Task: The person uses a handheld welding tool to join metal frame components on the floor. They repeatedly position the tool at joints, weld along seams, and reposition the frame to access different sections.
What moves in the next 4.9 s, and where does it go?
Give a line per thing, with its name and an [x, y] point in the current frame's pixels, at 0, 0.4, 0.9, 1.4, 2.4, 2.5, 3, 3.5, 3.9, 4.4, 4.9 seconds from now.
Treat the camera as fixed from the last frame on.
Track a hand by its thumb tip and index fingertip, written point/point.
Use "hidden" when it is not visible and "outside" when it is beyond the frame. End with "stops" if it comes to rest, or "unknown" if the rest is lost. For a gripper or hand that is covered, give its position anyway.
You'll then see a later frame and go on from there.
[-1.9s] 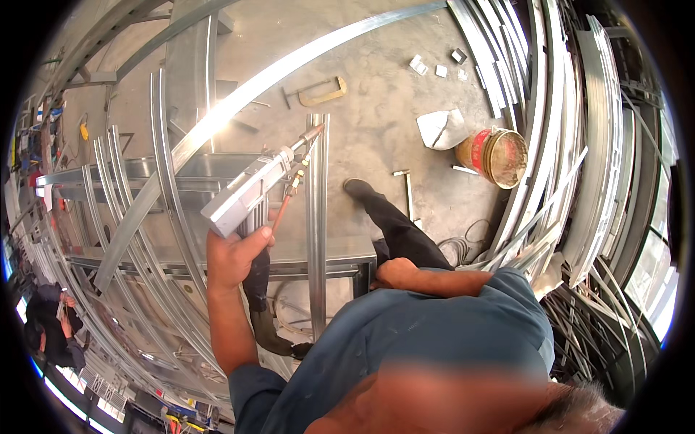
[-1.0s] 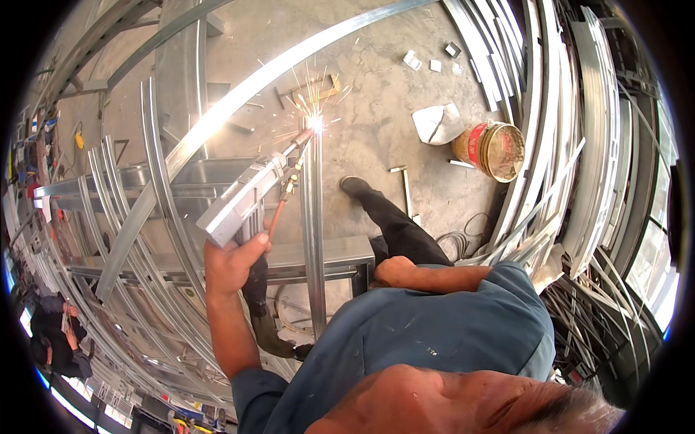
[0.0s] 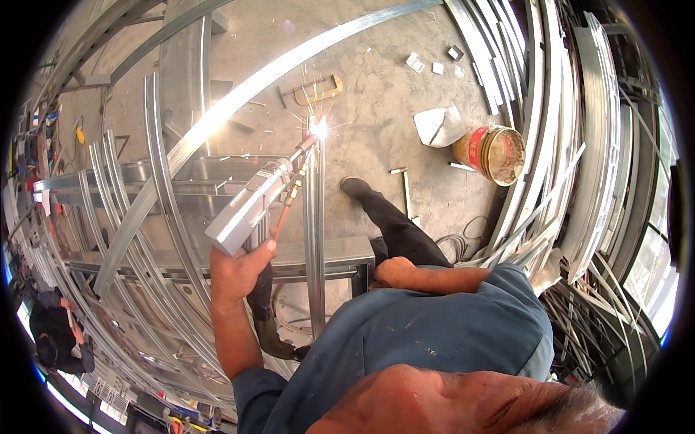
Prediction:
silver handheld welding gun: [250, 208] [251, 212] [253, 216] [235, 254] [275, 315] [273, 309] [274, 306] [275, 308] [277, 310] stops
left hand: [270, 242]/[261, 214] [273, 246]/[263, 219] [274, 249]/[266, 224] [261, 288]/[239, 253] [293, 331]/[286, 314] [290, 324]/[280, 305] [292, 324]/[283, 305] [294, 324]/[286, 307] [294, 326]/[287, 311] stops
right hand: [370, 289]/[385, 283] [370, 288]/[385, 282] [370, 289]/[385, 281] [371, 288]/[386, 280] [374, 251]/[374, 248] [374, 252]/[375, 250] [374, 255]/[374, 252] [374, 255]/[374, 252] [373, 255]/[374, 252] [374, 255]/[375, 251] [375, 251]/[376, 247]

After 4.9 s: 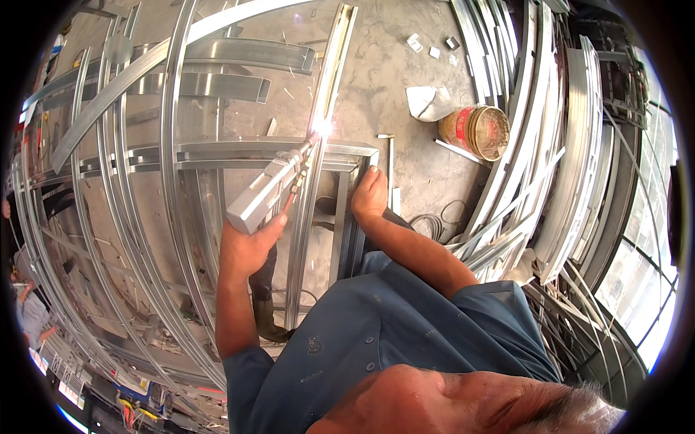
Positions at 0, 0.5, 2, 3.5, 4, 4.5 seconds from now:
silver handheld welding gun: [264, 194] [279, 203] [329, 249] [335, 252] [335, 253] [333, 272]
left hand: [281, 218]/[274, 202] [297, 238]/[282, 208] [336, 275]/[307, 245] [341, 271]/[313, 247] [341, 273]/[313, 248] [340, 294]/[310, 266]

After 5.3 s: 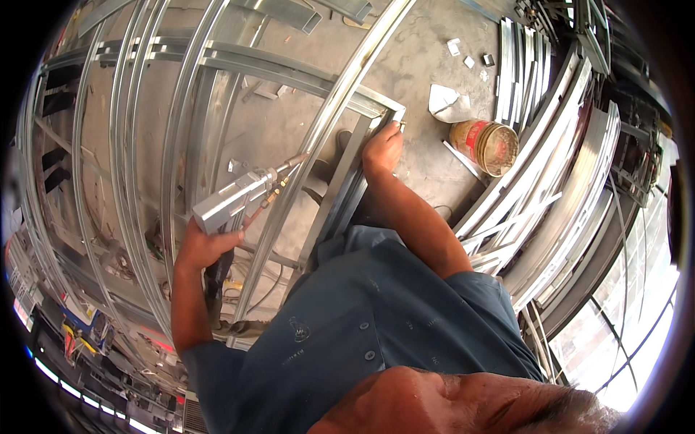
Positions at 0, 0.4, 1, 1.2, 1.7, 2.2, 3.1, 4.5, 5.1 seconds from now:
silver handheld welding gun: [233, 200] [235, 204] [237, 204] [238, 206] [239, 207] [239, 211] [240, 216] [285, 339] [273, 356]
left hand: [240, 235]/[237, 203] [241, 237]/[238, 205] [243, 238]/[241, 208] [243, 240]/[241, 209] [245, 240]/[241, 210] [246, 243]/[242, 212] [246, 249]/[240, 216] [313, 342]/[274, 336] [292, 360]/[259, 357]
right hand: [395, 122]/[389, 129] [397, 121]/[389, 130] [396, 121]/[392, 129] [398, 121]/[388, 130] [400, 121]/[393, 128] [401, 119]/[394, 125] [401, 119]/[394, 125] [390, 103]/[380, 117] [343, 161]/[355, 161]

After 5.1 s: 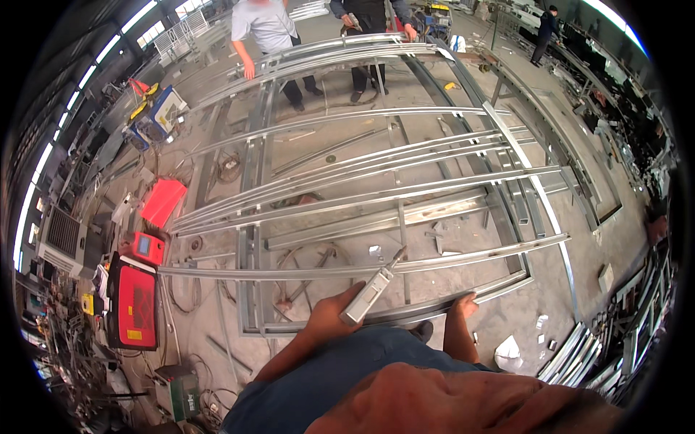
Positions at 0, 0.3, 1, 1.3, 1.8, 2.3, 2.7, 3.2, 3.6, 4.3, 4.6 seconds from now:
silver handheld welding gun: [368, 295] [330, 298] [302, 306] [304, 303] [307, 306] [315, 306] stops
left hand: [361, 320]/[360, 281] [324, 323]/[321, 288] [305, 327]/[289, 302] [305, 327]/[293, 302] [309, 330]/[296, 302] [304, 316]/[304, 302] stops

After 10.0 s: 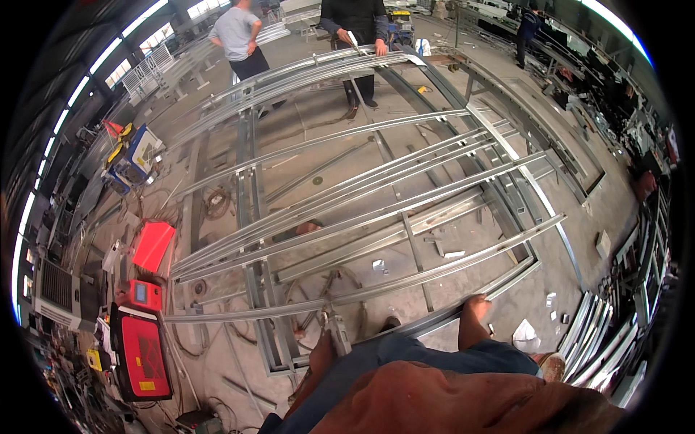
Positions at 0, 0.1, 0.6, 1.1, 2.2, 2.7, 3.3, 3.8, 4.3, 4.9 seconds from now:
silver handheld welding gun: [339, 334] [341, 334] [330, 338] [375, 286] [445, 274] [446, 274] [447, 275] [447, 276] [441, 279] [441, 278]
left hand: [332, 348]/[327, 331] [334, 346]/[329, 329] [331, 354]/[319, 333] [373, 304]/[373, 282] [435, 282]/[445, 266] [437, 282]/[446, 267] [442, 283]/[445, 268] [444, 283]/[443, 270] [431, 286]/[440, 270] [433, 286]/[443, 269]

